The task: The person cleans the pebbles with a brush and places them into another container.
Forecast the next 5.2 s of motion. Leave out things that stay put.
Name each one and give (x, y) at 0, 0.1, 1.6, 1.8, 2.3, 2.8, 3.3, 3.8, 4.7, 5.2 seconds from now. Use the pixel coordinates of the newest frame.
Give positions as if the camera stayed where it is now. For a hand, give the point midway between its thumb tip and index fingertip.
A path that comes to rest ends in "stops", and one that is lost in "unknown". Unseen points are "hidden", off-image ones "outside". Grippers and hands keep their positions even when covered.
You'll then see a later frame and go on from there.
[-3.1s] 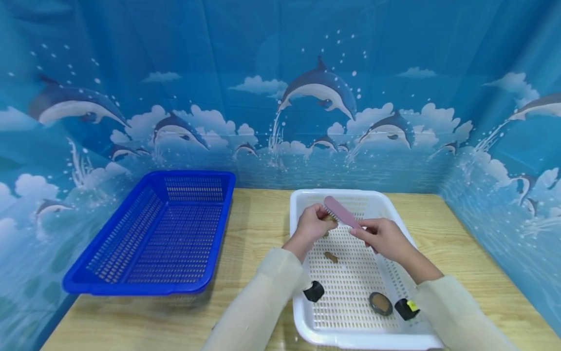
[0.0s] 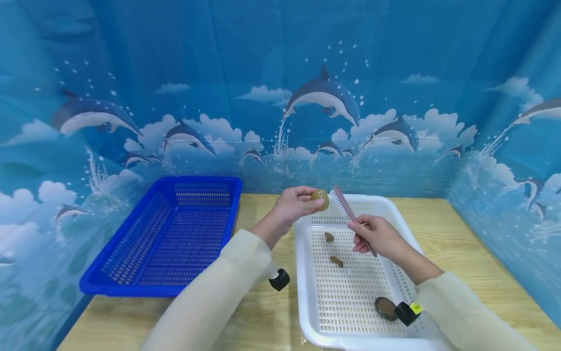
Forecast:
pink brush: (350, 213) (350, 212) (352, 225) (353, 225) (352, 227) (353, 223) (354, 219) (355, 221) (355, 228) (355, 232)
tan oval pebble: (321, 200) (315, 199) (186, 209) (184, 226) (180, 233) (179, 235) stops
left hand: (320, 196) (315, 195) (184, 212) (177, 226) (177, 236) (209, 184) (303, 201) (364, 253) (389, 305) (390, 313)
right hand: (349, 227) (349, 227) (354, 239) (354, 240) (353, 241) (356, 238) (359, 237) (362, 236) (363, 245) (362, 247)

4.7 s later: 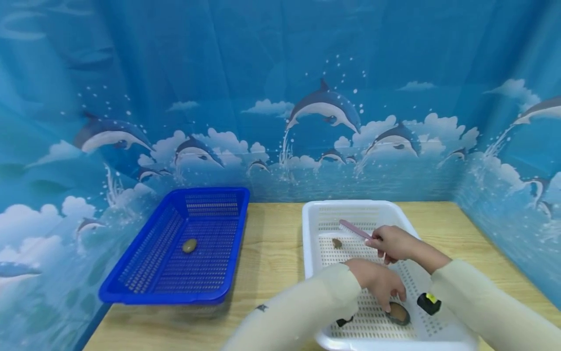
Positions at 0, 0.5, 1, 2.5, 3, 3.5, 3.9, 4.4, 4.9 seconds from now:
pink brush: (360, 232) (360, 236) (360, 237) (366, 229) (375, 219) (379, 219) (368, 223) (360, 229) (360, 226)
dark gray pebble with brown patch: (398, 313) (398, 313) (399, 314) (394, 271) (362, 233) (350, 224) (353, 229) (350, 233) (348, 231)
left hand: (397, 308) (399, 316) (402, 316) (395, 275) (369, 234) (349, 219) (351, 225) stops
right hand: (369, 249) (368, 250) (368, 251) (374, 243) (379, 235) (382, 235) (372, 239) (366, 244) (363, 239)

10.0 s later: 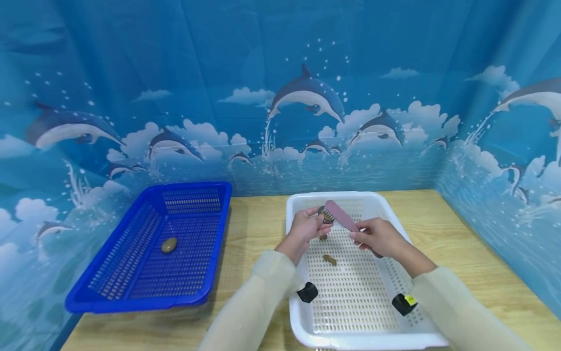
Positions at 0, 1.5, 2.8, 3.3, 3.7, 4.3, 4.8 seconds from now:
dark gray pebble with brown patch: (326, 214) (323, 216) (324, 213) (331, 222) (332, 219) (326, 215) (334, 223)

